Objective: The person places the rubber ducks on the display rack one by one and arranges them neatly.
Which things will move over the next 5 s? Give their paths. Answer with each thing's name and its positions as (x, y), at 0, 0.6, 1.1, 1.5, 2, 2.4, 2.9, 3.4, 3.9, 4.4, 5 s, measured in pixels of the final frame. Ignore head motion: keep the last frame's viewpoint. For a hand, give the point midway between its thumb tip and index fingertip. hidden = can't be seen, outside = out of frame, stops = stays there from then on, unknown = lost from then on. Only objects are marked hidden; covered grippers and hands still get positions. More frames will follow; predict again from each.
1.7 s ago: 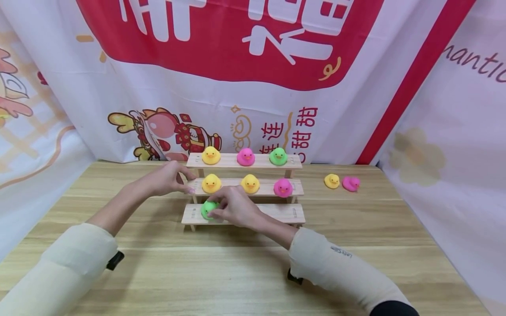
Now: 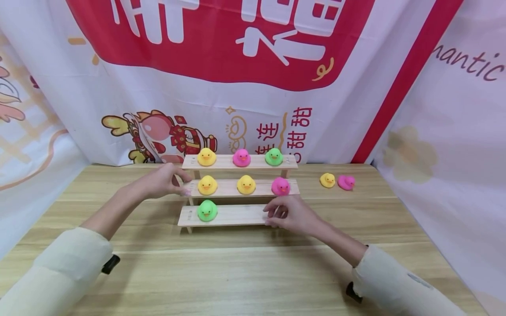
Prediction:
yellow rubber duck: (327, 181) (327, 181) (327, 181) (327, 181) (327, 179) (327, 180) (321, 184) (320, 185) (317, 188) (319, 190) (312, 198)
right hand: (262, 217) (286, 217) (306, 202) (316, 188) (323, 179) (322, 177) (317, 182) (317, 182) (314, 186) (315, 188) (308, 197)

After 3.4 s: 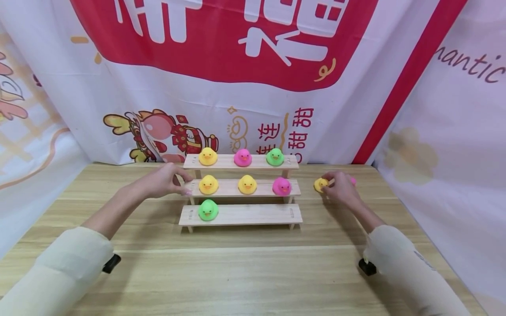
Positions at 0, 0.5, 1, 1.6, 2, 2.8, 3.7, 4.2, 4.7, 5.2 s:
yellow rubber duck: (321, 185) (319, 189) (320, 190) (314, 198) (304, 206) (278, 214) (248, 213) (243, 211) stops
right hand: (317, 183) (315, 186) (316, 189) (309, 197) (300, 205) (276, 216) (244, 214) (238, 211) stops

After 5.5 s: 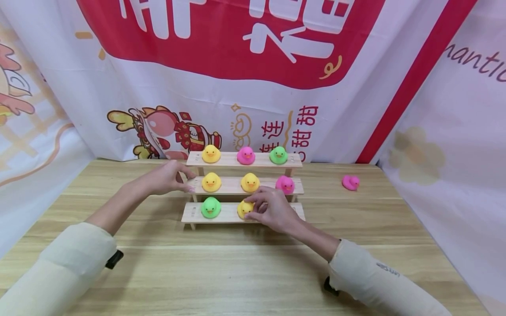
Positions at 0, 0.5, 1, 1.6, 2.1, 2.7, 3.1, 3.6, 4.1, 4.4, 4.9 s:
right hand: (240, 210) (242, 210) (250, 206) (272, 209) (290, 204) (311, 195) (320, 192) (337, 182) (344, 181) (348, 182) (348, 185)

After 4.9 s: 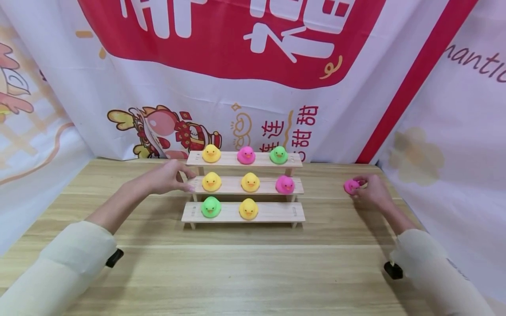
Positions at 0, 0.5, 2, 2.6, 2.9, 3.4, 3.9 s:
pink rubber duck: (351, 186) (350, 185) (317, 201) (302, 209) (295, 211) (289, 211) (287, 211)
right hand: (348, 185) (345, 184) (315, 200) (300, 207) (291, 210) (286, 212) (284, 212)

